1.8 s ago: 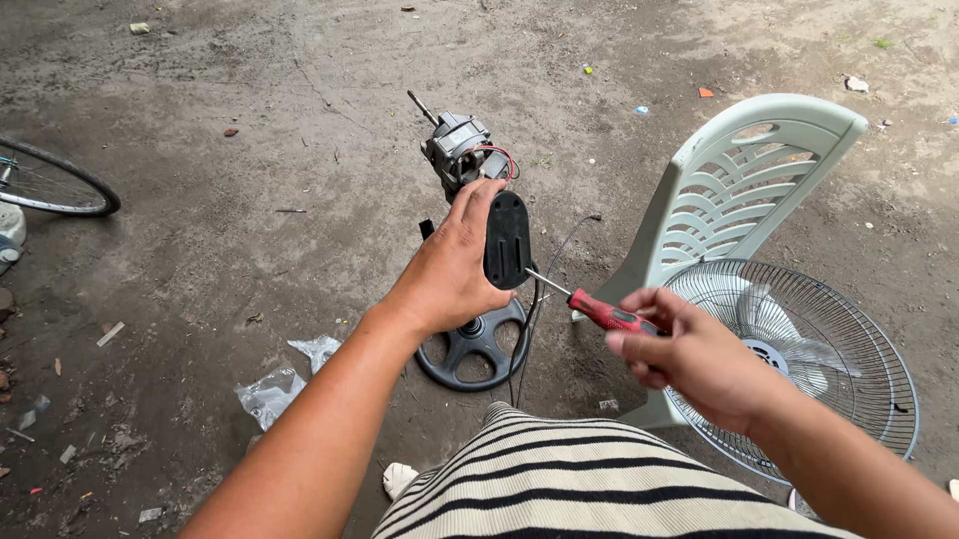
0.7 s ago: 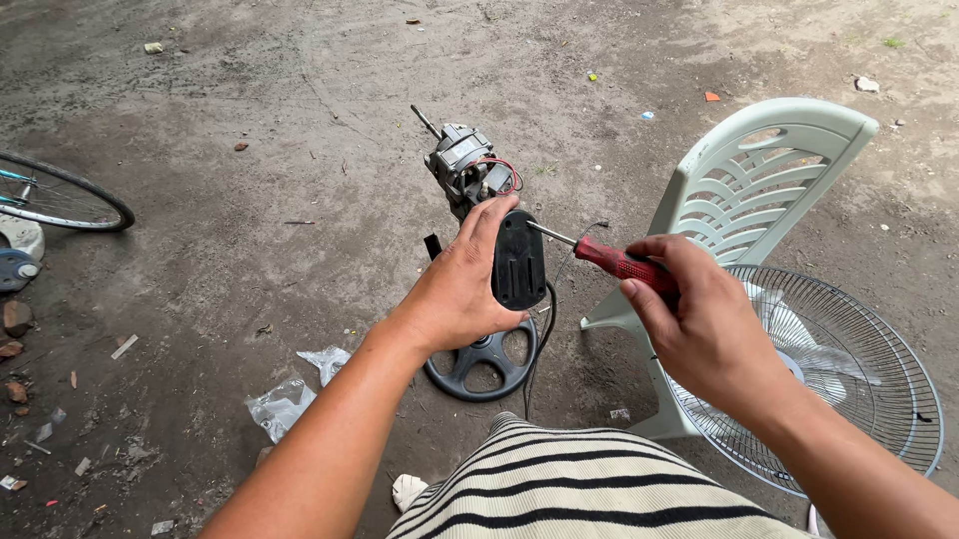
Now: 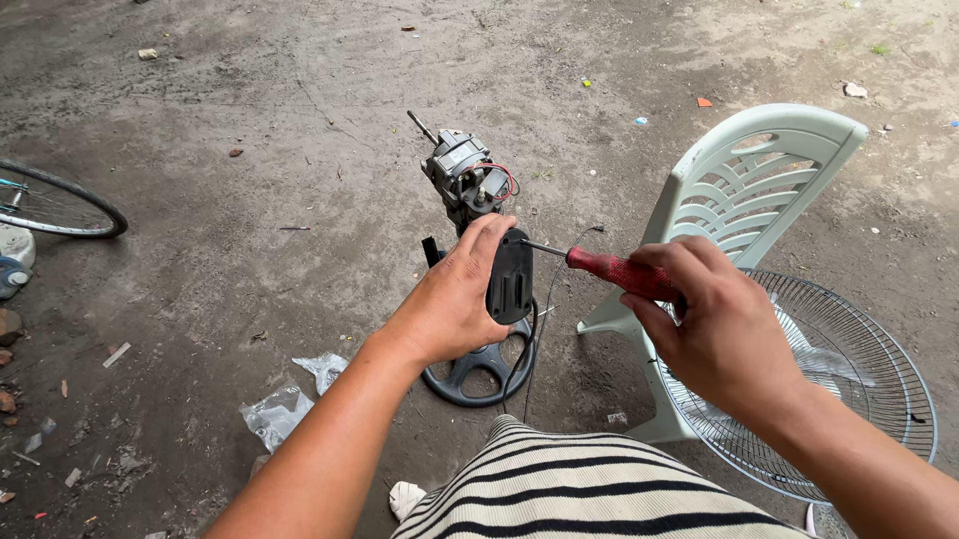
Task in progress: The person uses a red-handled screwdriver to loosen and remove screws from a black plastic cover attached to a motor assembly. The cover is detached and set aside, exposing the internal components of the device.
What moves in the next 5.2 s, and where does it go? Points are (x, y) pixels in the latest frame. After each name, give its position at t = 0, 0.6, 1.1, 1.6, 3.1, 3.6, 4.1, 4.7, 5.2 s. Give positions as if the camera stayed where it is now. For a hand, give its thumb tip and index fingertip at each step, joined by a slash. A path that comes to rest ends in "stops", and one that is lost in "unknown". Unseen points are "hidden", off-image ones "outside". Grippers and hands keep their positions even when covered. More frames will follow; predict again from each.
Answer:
red-handled screwdriver: (599, 265) (606, 250) (610, 242) (613, 250) (607, 270) (604, 282) (597, 284) (604, 277) (596, 293)
right hand: (626, 298)/(634, 257) (637, 281)/(631, 238) (645, 269)/(646, 220) (647, 279)/(651, 238) (670, 262)/(654, 309) (623, 307)/(643, 286) (630, 279)/(616, 318) (641, 312)/(654, 288) (631, 283)/(612, 313)

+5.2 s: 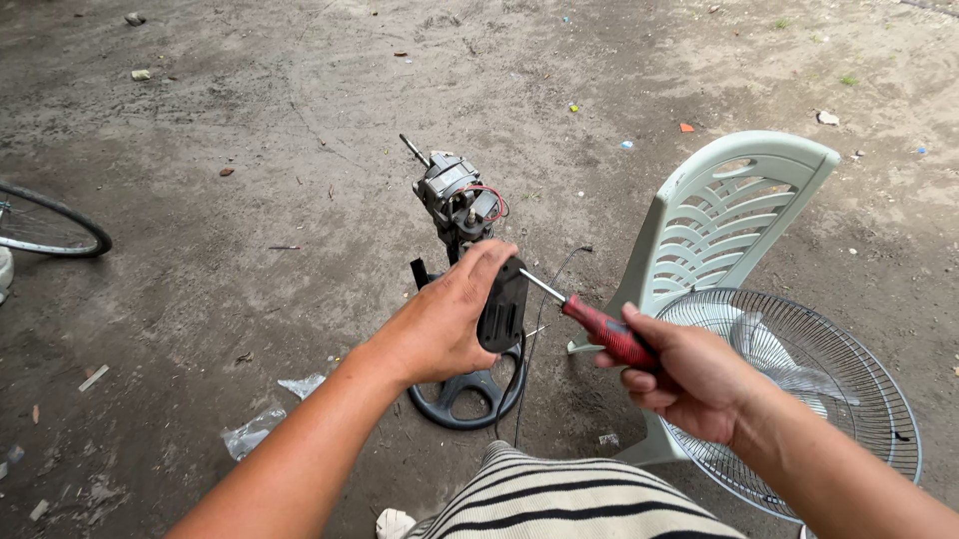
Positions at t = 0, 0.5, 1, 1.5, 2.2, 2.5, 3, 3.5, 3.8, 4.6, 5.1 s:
red-handled screwdriver: (586, 316) (591, 311) (588, 306) (584, 295) (599, 292) (592, 294) (599, 300) (588, 298) (587, 299) (595, 296) (591, 303)
right hand: (620, 307)/(602, 336) (615, 328)/(620, 317) (630, 303)/(619, 327) (635, 307)/(626, 319) (645, 286)/(631, 325) (654, 300)/(640, 337) (625, 318)/(633, 303) (623, 288)/(602, 328) (634, 294)/(608, 311) (634, 310)/(637, 306) (629, 319)/(623, 323)

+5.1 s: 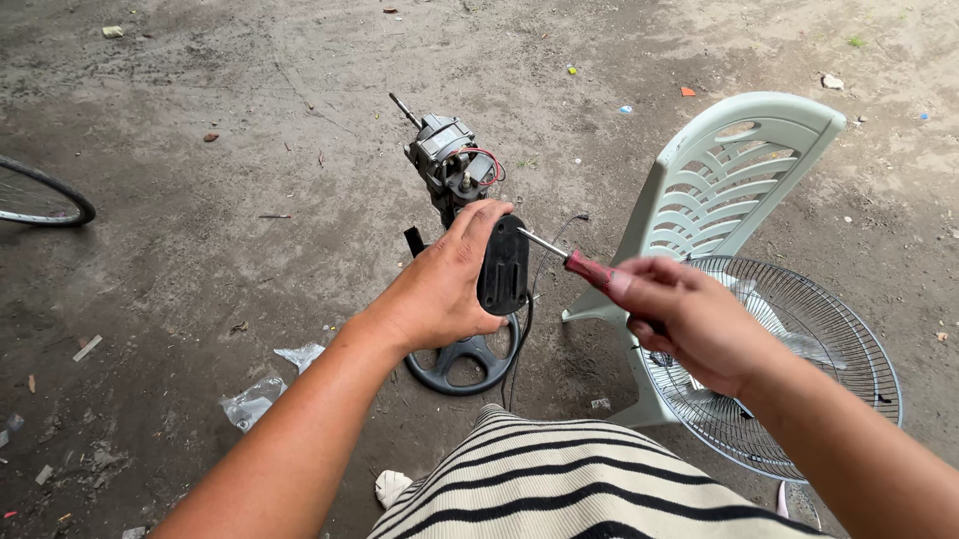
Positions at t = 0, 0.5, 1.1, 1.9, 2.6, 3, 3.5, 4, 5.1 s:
right hand: (628, 285)/(621, 289) (643, 259)/(629, 286) (646, 249)/(626, 285) (642, 295)/(651, 264) (637, 284)/(649, 257) (634, 248)/(610, 281) (630, 275)/(639, 257) (647, 260)/(623, 274) (632, 283)/(637, 270)

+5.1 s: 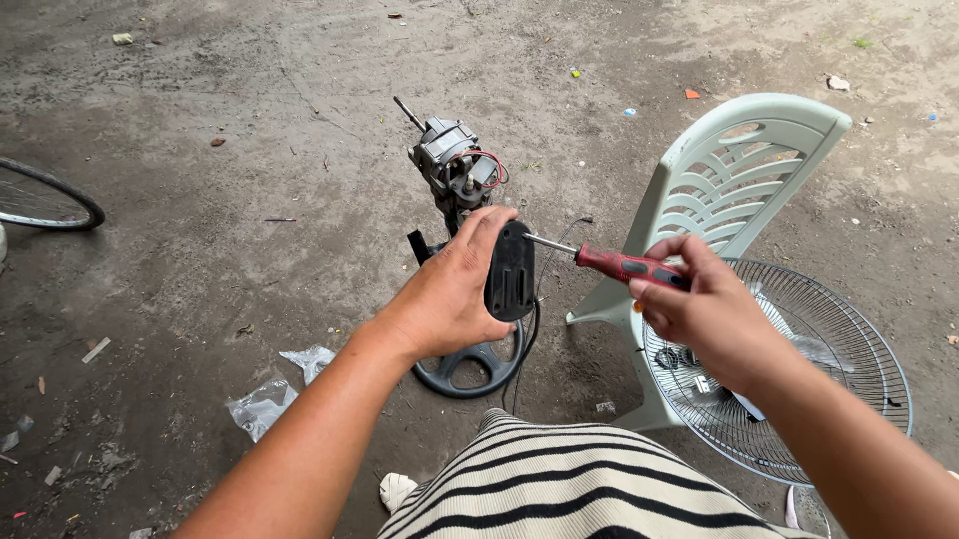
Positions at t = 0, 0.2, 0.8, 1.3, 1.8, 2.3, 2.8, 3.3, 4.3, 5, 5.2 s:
red-handled screwdriver: (602, 262) (599, 274) (603, 276) (603, 268) (612, 264) (605, 276) (604, 268) (604, 280) stops
right hand: (642, 284)/(647, 272) (649, 294)/(647, 279) (652, 295)/(645, 295) (657, 260)/(623, 314) (655, 294)/(664, 271) (660, 272)/(635, 307) (665, 277)/(654, 285) (651, 300)/(650, 295) (642, 298)/(642, 278) (660, 294)/(652, 285) (671, 292)/(649, 301)

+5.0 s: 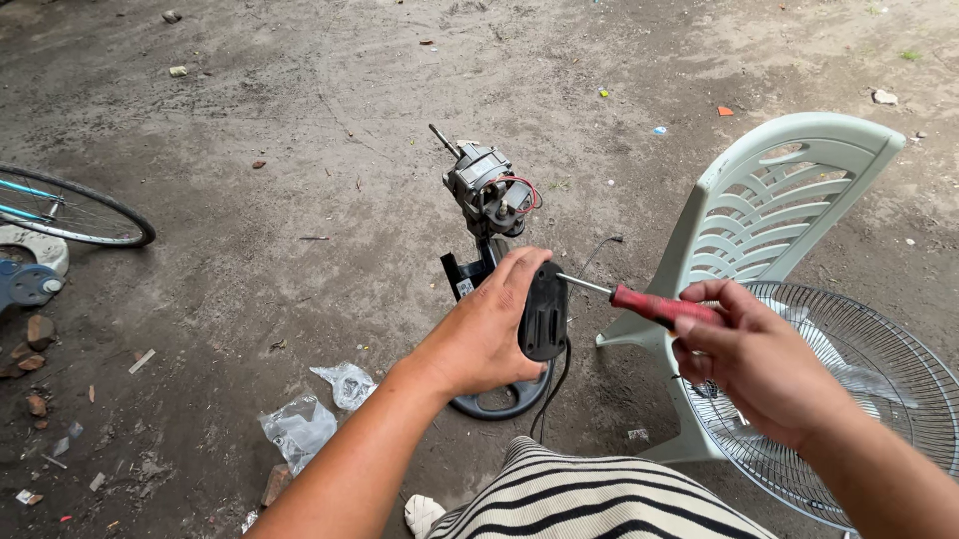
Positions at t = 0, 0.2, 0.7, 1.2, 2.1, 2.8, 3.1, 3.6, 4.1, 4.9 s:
right hand: (691, 322)/(682, 312) (702, 320)/(679, 328) (685, 305)/(664, 319) (698, 274)/(661, 307) (699, 285)/(677, 312) (701, 273)/(679, 286) (700, 260)/(676, 289) (700, 305)/(699, 285) (704, 306)/(692, 296) (668, 333)/(683, 320)

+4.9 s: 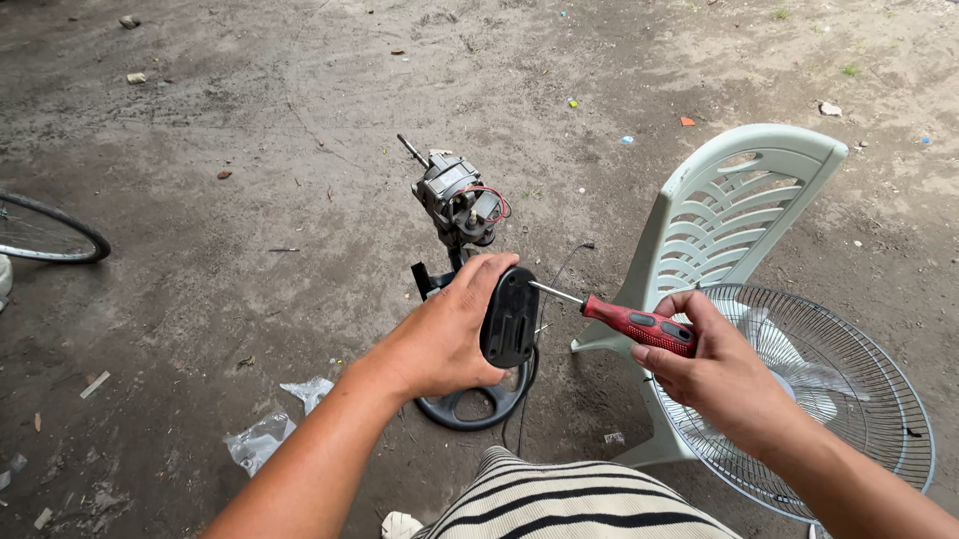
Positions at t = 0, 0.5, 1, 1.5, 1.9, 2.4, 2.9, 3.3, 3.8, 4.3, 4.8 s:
right hand: (633, 336)/(647, 323) (650, 308)/(620, 352) (632, 332)/(640, 323) (656, 303)/(641, 345) (646, 329)/(648, 314) (642, 298)/(615, 332) (628, 347)/(628, 328) (639, 342)/(647, 321) (646, 306)/(622, 342) (659, 318)/(653, 326) (654, 305)/(632, 349)

